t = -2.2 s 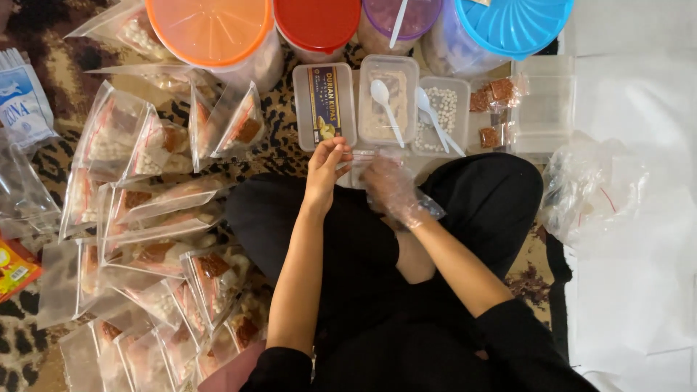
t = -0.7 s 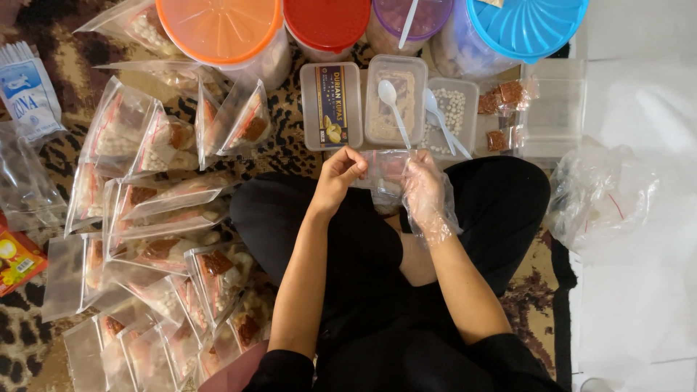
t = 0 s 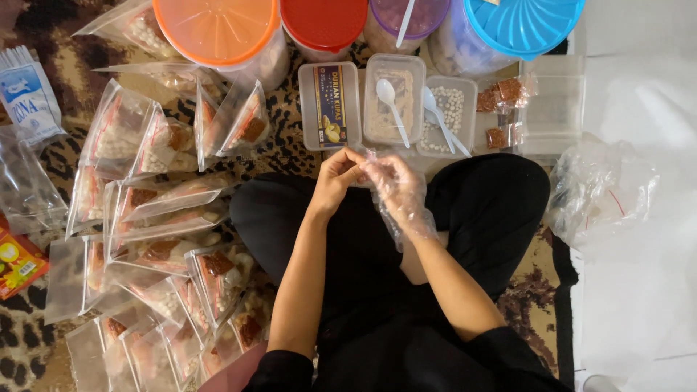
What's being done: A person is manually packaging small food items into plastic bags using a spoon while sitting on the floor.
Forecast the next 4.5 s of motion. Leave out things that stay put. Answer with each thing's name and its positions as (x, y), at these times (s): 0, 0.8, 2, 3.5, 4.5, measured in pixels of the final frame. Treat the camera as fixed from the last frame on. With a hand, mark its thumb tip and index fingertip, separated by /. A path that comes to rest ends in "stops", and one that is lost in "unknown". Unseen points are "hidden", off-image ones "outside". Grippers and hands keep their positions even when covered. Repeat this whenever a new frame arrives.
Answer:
small clear zip bag: (368, 166) (447, 173) (415, 232) (421, 231) (417, 222)
left hand: (368, 165)/(366, 167) (366, 171)/(372, 163) (411, 233)/(407, 224) (424, 239)/(419, 234) (428, 242)/(432, 208)
right hand: (366, 166)/(373, 162) (477, 169)/(473, 171) (424, 235)/(417, 235) (420, 236)/(428, 229) (414, 222)/(424, 222)

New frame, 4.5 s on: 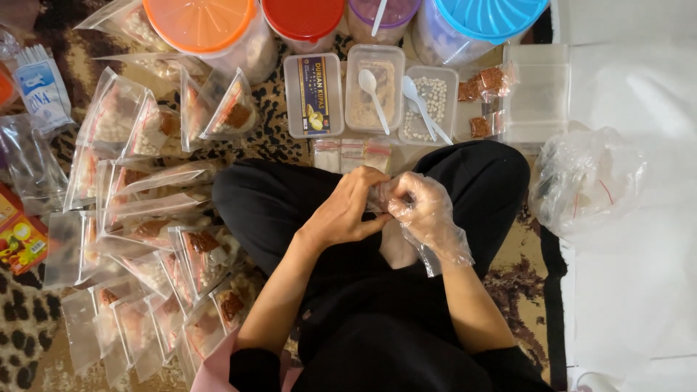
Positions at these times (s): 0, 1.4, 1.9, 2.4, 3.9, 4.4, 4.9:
small clear zip bag: (380, 197) (333, 128) (331, 127) (332, 129) (343, 138) (395, 171) (402, 169)
pale blue plastic spoon: (429, 118) (429, 118) (429, 118) (429, 118) (421, 99) (424, 101) (423, 106)
white plastic spoon: (418, 105) (418, 105) (415, 94) (408, 94) outside stops
left hand: (389, 216)/(389, 180) (318, 120)/(328, 113) (323, 118)/(328, 112) (327, 119)/(328, 117) (349, 138)/(341, 124) (398, 175)/(402, 166) (404, 173)/(407, 163)
right hand: (380, 198)/(388, 198) (410, 117)/(427, 97) (431, 138)/(434, 127) (419, 134)/(421, 131) (419, 130)/(419, 121) (417, 144)/(413, 132) (432, 155)/(416, 140)

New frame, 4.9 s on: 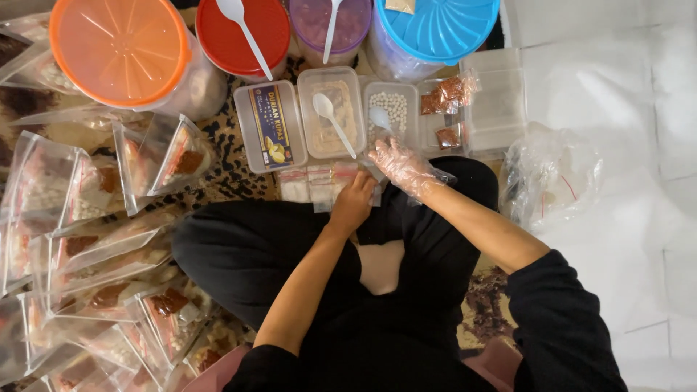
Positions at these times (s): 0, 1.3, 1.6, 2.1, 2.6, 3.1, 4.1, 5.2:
small clear zip bag: (370, 191) (363, 190) (365, 188) (331, 188) (316, 177) (317, 174) (317, 170) (355, 190)
pale blue plastic spoon: (383, 123) (383, 131) (383, 131) (383, 131) (381, 125) (394, 123) (389, 134) (389, 194)
clear rectangular plastic lid: hidden (419, 78) (431, 76) (446, 15) (447, 26) stops
left hand: (372, 194)/(374, 184) (354, 191)/(371, 167) (356, 190)/(373, 167) (337, 204)/(335, 170) (321, 191)/(316, 158) (326, 178)/(319, 155) (330, 180)/(319, 148) (375, 203)/(368, 171)
right hand: (398, 171)/(381, 158) (441, 77)/(439, 69) (479, 73)/(475, 71) (462, 35)/(442, 17) (395, 152)/(395, 138) (413, 139)/(407, 132) (392, 144)/(391, 138) (408, 185)/(396, 188)

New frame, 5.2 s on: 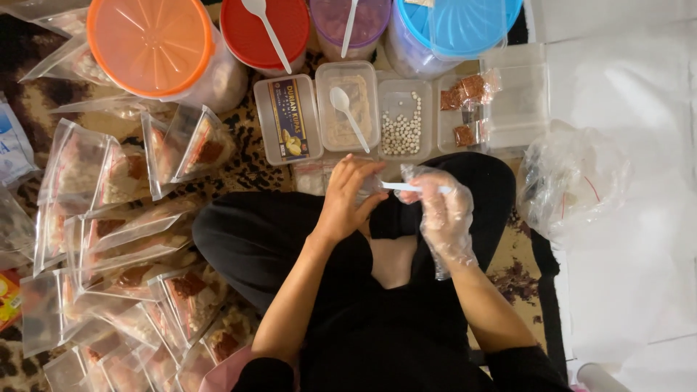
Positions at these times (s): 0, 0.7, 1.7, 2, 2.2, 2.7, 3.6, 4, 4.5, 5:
small clear zip bag: (370, 183) (371, 183) (353, 175) (356, 173) (359, 174) (359, 169) (391, 144) (401, 138) (355, 153) (368, 158)
pale blue plastic spoon: (403, 187) (391, 189) (425, 108) (418, 129) (416, 122) (421, 127) (443, 125) (426, 137) (417, 101) (426, 100)
left hand: (389, 196)/(383, 164) (386, 193)/(378, 164) (360, 187)/(359, 159) (363, 182)/(360, 156) (368, 182)/(363, 159) (369, 181)/(358, 156) (414, 154)/(399, 128) (417, 147)/(409, 121) (374, 159)/(359, 134) (385, 164)/(374, 137)
right hand: (422, 179)/(410, 181) (404, 202)/(400, 198) (426, 125)/(421, 115) (435, 125)/(430, 126) (443, 106)/(435, 108) (453, 104)/(439, 114) (495, 98)/(481, 106) (432, 143)/(434, 142) (429, 113)/(426, 102) (439, 120)/(433, 108)

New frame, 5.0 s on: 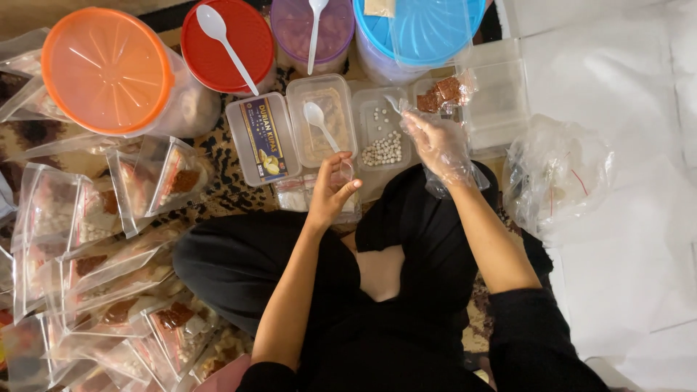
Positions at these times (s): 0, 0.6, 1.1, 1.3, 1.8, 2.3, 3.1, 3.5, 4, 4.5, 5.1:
small clear zip bag: (343, 173) (346, 170) (345, 168) (346, 166) (368, 151) (364, 147) (349, 146) (363, 145) (364, 141) (343, 143) (351, 141)
pale blue plastic spoon: (399, 109) (399, 128) (395, 137) (399, 134) (421, 124) (425, 116) (405, 130) (419, 119) (412, 122) (386, 123) (400, 127)
left hand: (361, 178)/(348, 151) (362, 175)/(350, 154) (363, 173)/(350, 152) (363, 169)/(351, 150) (387, 156)/(371, 132) (383, 151)/(366, 127) (365, 146)/(352, 126) (380, 152)/(365, 127) (383, 148)/(366, 122) (361, 137)/(343, 121) (370, 143)/(354, 126)
right hand: (413, 129)/(406, 117) (423, 108)/(418, 112) (420, 115)/(412, 121) (417, 114)/(417, 130) (470, 93)/(454, 103) (466, 104)/(449, 105) (441, 104)/(431, 112) (469, 89)/(457, 100) (454, 103)/(438, 106) (404, 110)/(397, 114) (438, 98)/(427, 109)

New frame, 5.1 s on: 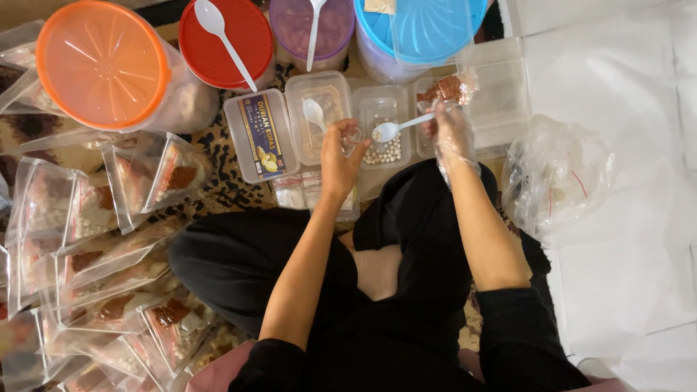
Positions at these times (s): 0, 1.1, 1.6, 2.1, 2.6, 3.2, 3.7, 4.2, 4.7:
small clear zip bag: (352, 139) (351, 140) (353, 139) (360, 142) (355, 146) (349, 209) (358, 213) (358, 226) (361, 233)
pale blue plastic spoon: (401, 126) (405, 124) (397, 138) (421, 125) (405, 118) (373, 134) (353, 173) stops
left hand: (370, 142)/(355, 124) (369, 141)/(353, 120) (371, 143)/(357, 122) (378, 148)/(363, 128) (379, 154)/(365, 128) (334, 210)/(360, 179) (380, 225)/(361, 190) (353, 238)/(352, 219) (362, 242)/(358, 236)
right hand: (440, 98)/(428, 108) (427, 116)/(428, 116) (425, 114)/(415, 119) (470, 103)/(451, 113) (415, 157)/(406, 146) (393, 176)/(380, 160) (374, 200)/(375, 197) (363, 214)/(372, 212) (361, 222)/(372, 223)

